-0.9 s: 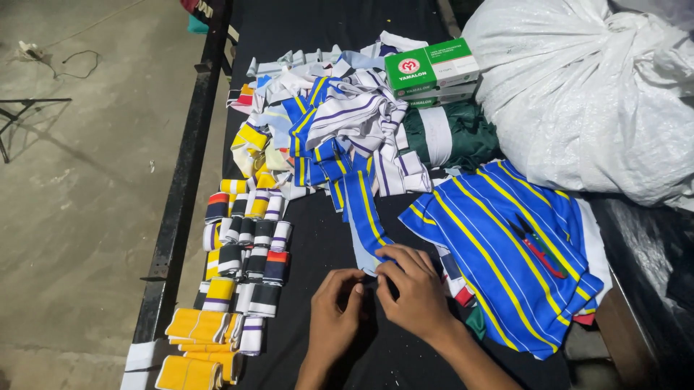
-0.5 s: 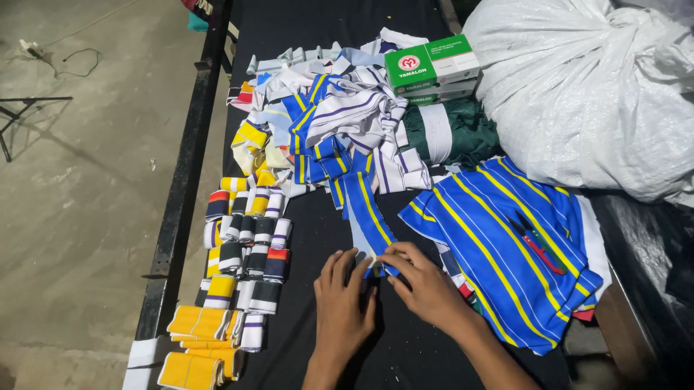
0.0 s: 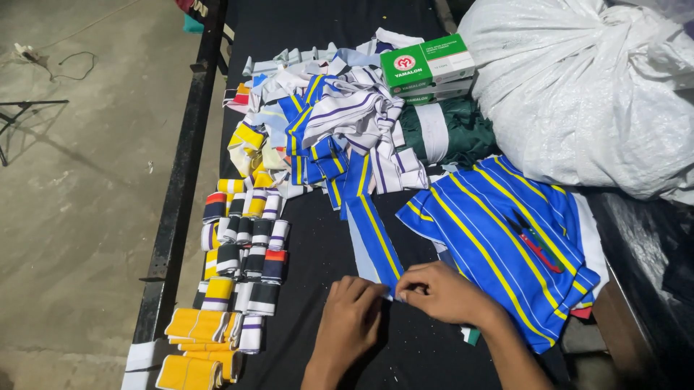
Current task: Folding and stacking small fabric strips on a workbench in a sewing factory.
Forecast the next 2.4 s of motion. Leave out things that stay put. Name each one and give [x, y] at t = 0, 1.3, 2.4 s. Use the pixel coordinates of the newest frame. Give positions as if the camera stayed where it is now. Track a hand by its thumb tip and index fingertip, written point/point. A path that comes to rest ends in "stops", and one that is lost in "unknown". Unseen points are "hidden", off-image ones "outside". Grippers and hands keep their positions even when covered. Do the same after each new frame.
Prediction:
blue and pale blue fabric strips with yellow stripe: [372, 233] [383, 220] [385, 223]
left hand: [377, 303]/[387, 290] [391, 317]/[393, 312] [384, 304]/[387, 294]
right hand: [399, 294]/[395, 298] [392, 326]/[382, 297] [396, 314]/[387, 289]

